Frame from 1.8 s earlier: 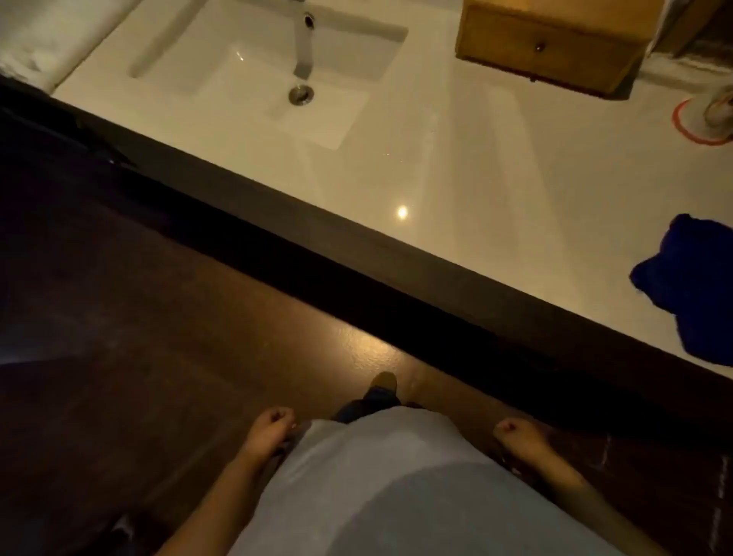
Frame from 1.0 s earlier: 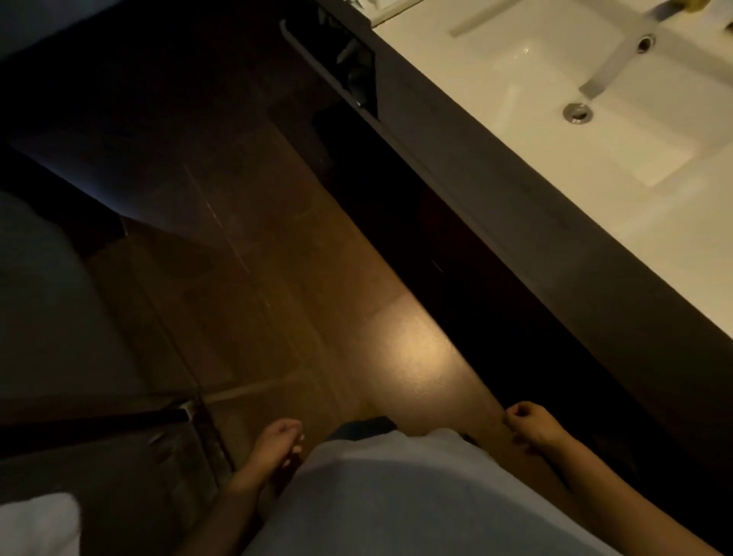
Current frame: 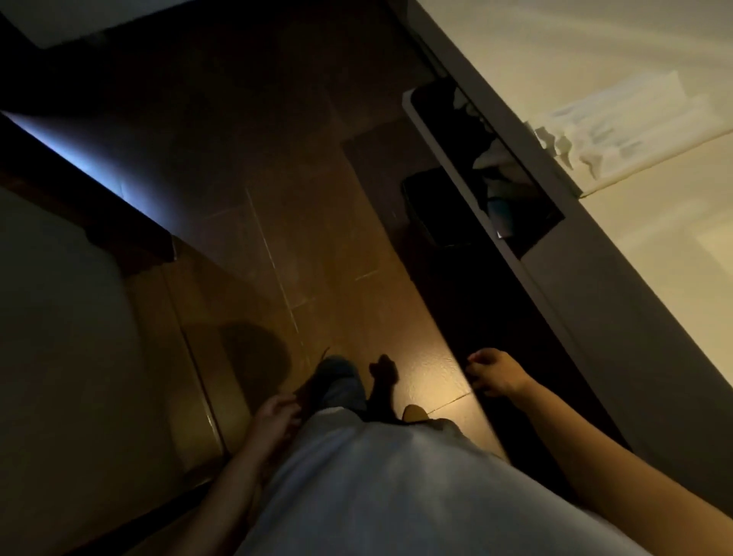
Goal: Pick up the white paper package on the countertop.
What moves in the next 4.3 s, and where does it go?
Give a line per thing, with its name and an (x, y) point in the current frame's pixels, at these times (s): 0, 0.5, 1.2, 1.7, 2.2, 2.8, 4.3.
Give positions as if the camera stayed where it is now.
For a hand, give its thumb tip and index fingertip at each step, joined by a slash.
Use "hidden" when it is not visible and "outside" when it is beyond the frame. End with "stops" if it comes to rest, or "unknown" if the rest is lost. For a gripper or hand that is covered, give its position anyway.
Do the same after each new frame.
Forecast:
white paper toothbrush packet: hidden (602, 114) (602, 114) (602, 114) (602, 114) (608, 119) (603, 156)
white paper toothbrush packet: hidden (590, 106) (590, 106) (590, 106) (590, 106) (597, 115) (588, 145)
white paper toothbrush packet: hidden (619, 130) (619, 130) (619, 130) (619, 130) (618, 145) (634, 203)
left hand: (298, 407)/(299, 399) (293, 245)/(298, 244) (374, 202)/(376, 207) (497, 126)/(514, 131) (600, 98)/(571, 98) (588, 121)/(591, 119) (576, 143)/(573, 143)
right hand: (470, 367)/(465, 363) (433, 353)/(436, 356) (493, 265)/(492, 270) (529, 179)/(540, 168) (607, 101)/(676, 115) (602, 123)/(630, 135) (625, 198)/(642, 182)

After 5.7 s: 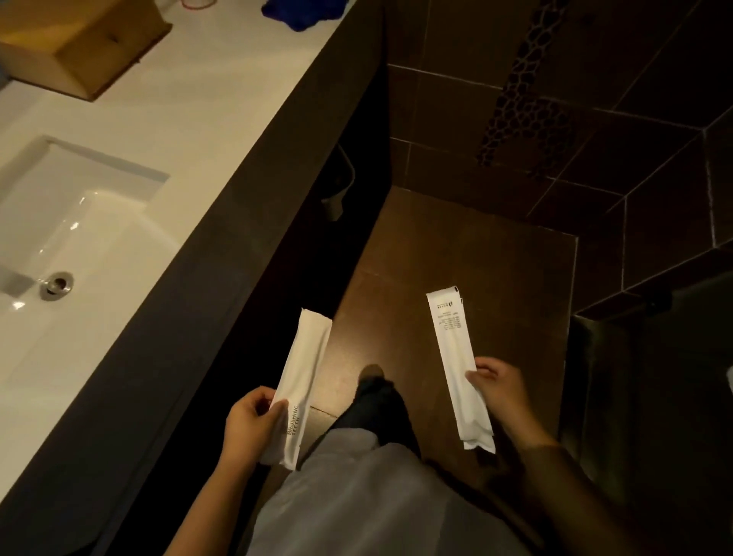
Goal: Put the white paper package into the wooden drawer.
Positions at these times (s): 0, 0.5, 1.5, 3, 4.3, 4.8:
white paper toothbrush packet: (301, 386) (381, 190) (393, 117) outside hidden outside
white paper toothbrush packet: hidden hidden hidden (248, 11) hidden outside
white paper toothbrush packet: (459, 365) (511, 255) (436, 88) (260, 16) (252, 5) (252, 5)
white paper toothbrush packet: (464, 384) (456, 263) (446, 97) (270, 24) hidden hidden
left hand: (283, 404)/(286, 408) (363, 210)/(364, 209) (385, 144)/(390, 140) (249, 24)/(254, 28) outside (75, 13)/(60, 3)
right hand: (466, 376)/(467, 368) (508, 255)/(506, 256) (444, 84)/(438, 88) (260, 5)/(256, 10) outside/(161, 3) (113, 26)/(126, 37)

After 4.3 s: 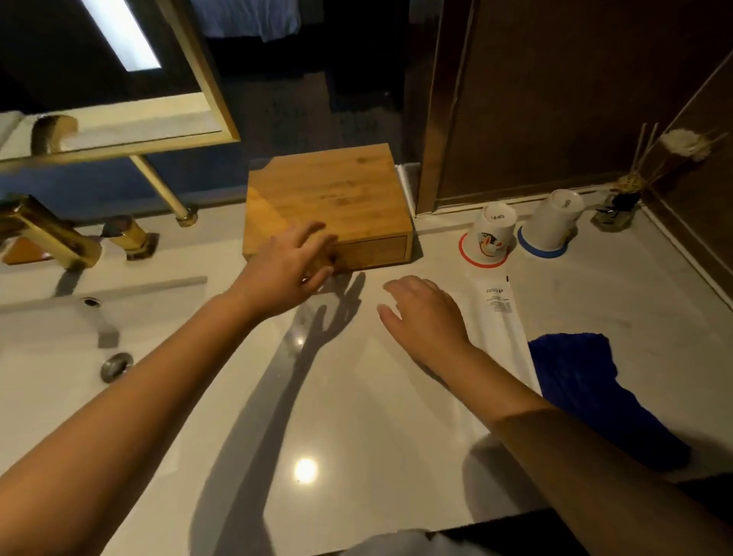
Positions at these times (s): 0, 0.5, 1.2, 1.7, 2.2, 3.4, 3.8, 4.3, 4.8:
white paper toothbrush packet: hidden (420, 333) (420, 333) (420, 333) (420, 333) (465, 344) (386, 180) (324, 296) (323, 298)
wooden drawer with metal knob: (349, 253) (326, 255) (327, 265) (333, 292) (333, 309) stops
left hand: (331, 267)/(331, 234) (305, 226)/(316, 199) stops
right hand: (380, 300)/(384, 279) (327, 254)/(332, 265) (325, 269)/(329, 268) (334, 314)/(337, 312) (336, 350)/(342, 349) (482, 338)/(482, 336) (399, 222)/(402, 219) (342, 300)/(347, 302) (308, 333)/(316, 301)

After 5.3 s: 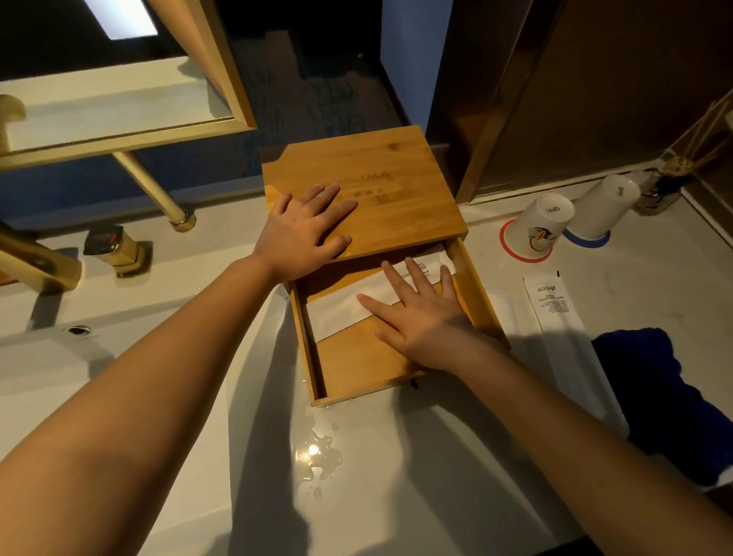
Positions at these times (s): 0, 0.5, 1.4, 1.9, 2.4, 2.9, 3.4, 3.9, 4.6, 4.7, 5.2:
white paper toothbrush packet: (380, 293) (371, 268) stops
white paper toothbrush packet: (524, 385) (524, 385) (524, 385) (529, 364) (455, 281) (387, 316) (386, 321) (384, 295) (381, 290) stops
right hand: (370, 324)/(359, 285) (357, 303)/(355, 265) (542, 357)/(535, 339) (526, 358)/(531, 348) (474, 276)/(463, 272) (391, 323)/(379, 311) (370, 362)/(371, 321) (352, 335)/(364, 290) (370, 329)/(366, 293) (395, 322)/(389, 289) (547, 377)/(565, 361)

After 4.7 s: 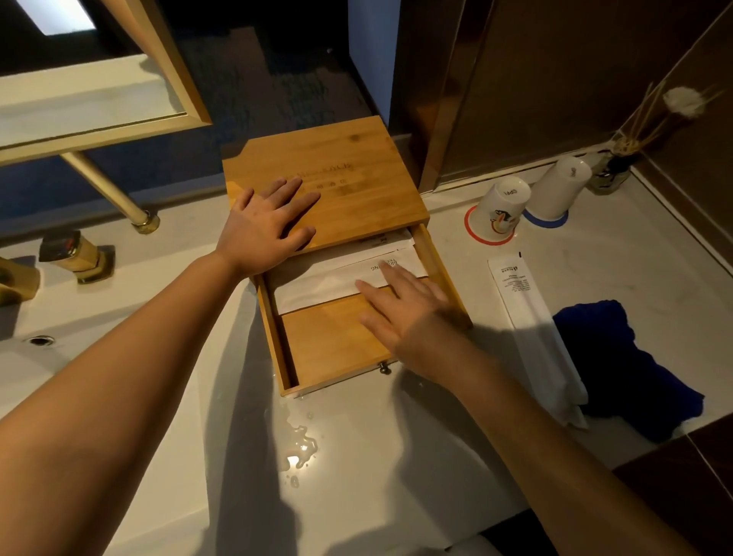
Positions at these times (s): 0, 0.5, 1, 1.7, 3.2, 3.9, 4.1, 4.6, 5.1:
white paper toothbrush packet: (537, 332) (532, 327) (522, 280) (367, 311) (356, 310) stops
white paper toothbrush packet: hidden hidden (543, 355) (543, 355) (543, 355) (528, 346) (539, 363) (469, 251) (373, 323)
right hand: (359, 307)/(354, 277) (513, 353)/(529, 337) (535, 271)/(531, 271) (365, 281)/(342, 284) (382, 331)/(385, 291) (512, 347)/(519, 333) (535, 336)/(529, 335) (492, 240)/(474, 221) (357, 302)/(335, 307)

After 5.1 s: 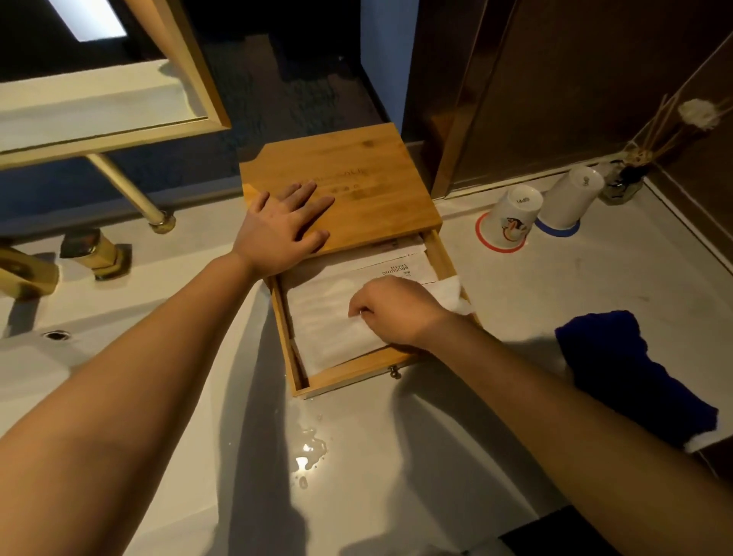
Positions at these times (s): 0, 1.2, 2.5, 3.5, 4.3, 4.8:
white paper toothbrush packet: (384, 327) (380, 334) (376, 340) (378, 344) (378, 344) hidden
wooden drawer with metal knob: (378, 326) (378, 326) (378, 326) (376, 325) (364, 293) (355, 264)
right hand: (367, 306)/(346, 310) (334, 366)/(357, 340) (313, 365)/(310, 330) (398, 371)/(393, 379) (367, 314)/(367, 312) (352, 263)/(353, 260)

